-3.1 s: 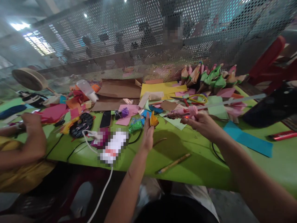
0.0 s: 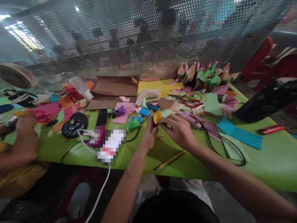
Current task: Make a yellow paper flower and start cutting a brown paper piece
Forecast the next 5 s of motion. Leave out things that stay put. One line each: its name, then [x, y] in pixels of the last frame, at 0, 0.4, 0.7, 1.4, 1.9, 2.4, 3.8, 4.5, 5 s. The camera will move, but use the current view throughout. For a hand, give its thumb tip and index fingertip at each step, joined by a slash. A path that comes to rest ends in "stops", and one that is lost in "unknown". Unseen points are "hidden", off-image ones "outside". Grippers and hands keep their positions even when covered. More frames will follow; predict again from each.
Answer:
right hand: [162, 123]/[158, 125] [162, 123]/[159, 125] [162, 123]/[160, 126] [166, 121]/[163, 122] [167, 120]/[163, 121] [167, 122]/[163, 121] [163, 125]/[158, 126] [164, 125]/[160, 128] [164, 126]/[160, 128]

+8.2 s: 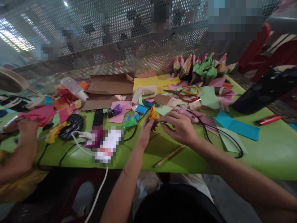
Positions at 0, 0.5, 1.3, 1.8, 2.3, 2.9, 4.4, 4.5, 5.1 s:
left hand: [153, 120]/[155, 118] [155, 119]/[154, 117] [156, 121]/[157, 118] [157, 121]/[158, 118] [155, 120]/[157, 118] [155, 119]/[158, 121] [156, 127]/[155, 119] [157, 126]/[156, 119] [158, 122]/[156, 118]
right hand: [163, 123]/[156, 123] [163, 121]/[159, 123] [160, 122]/[158, 124] [161, 122]/[158, 125] [161, 123]/[159, 126] [160, 124]/[159, 127] [166, 118]/[163, 118] [167, 117]/[164, 118] [168, 117]/[166, 117]

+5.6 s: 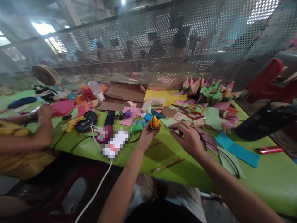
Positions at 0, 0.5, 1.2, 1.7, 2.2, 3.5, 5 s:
yellow paper flower: [155, 123] [156, 126] [157, 123] [158, 114] [159, 107] [164, 115] [165, 106]
right hand: [171, 130]/[169, 130] [171, 132]/[168, 131] [172, 132]/[171, 131] [173, 131]/[172, 129] [176, 128]/[174, 126] [182, 123]/[181, 121] [185, 121]/[184, 120]

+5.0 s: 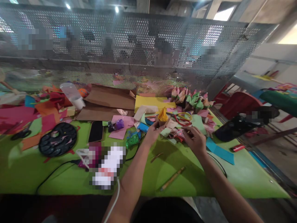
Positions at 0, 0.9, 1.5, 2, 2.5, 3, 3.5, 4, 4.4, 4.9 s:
yellow paper flower: [162, 116] [177, 127] [172, 123] [175, 126] [175, 126] [175, 126] [175, 127] [175, 127] [175, 126] [171, 122]
left hand: [167, 126]/[166, 124] [178, 137]/[177, 133] [173, 133]/[172, 128] [174, 134]/[173, 128] [174, 134]/[171, 130] [174, 134]/[171, 130] [174, 135]/[172, 131] [173, 133]/[172, 130] [171, 130]/[171, 130] [170, 130]/[168, 125]
right hand: [183, 131]/[181, 129] [176, 133]/[177, 129] [182, 129]/[181, 128] [179, 131]/[176, 131] [178, 133]/[174, 133] [177, 133]/[174, 133] [177, 134]/[173, 134] [177, 134]/[174, 133] [178, 133]/[174, 132] [184, 130]/[181, 127]

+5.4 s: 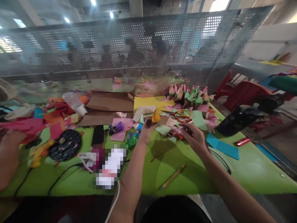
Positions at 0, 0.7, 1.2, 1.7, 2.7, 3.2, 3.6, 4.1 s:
yellow paper flower: [156, 117] [147, 112] [149, 113] [150, 112] [150, 110] [158, 114] stops
left hand: [158, 125]/[154, 120] [150, 121]/[151, 118] [147, 118]/[150, 121] [148, 120]/[149, 120] [150, 120]/[151, 121] [160, 126]/[156, 122] stops

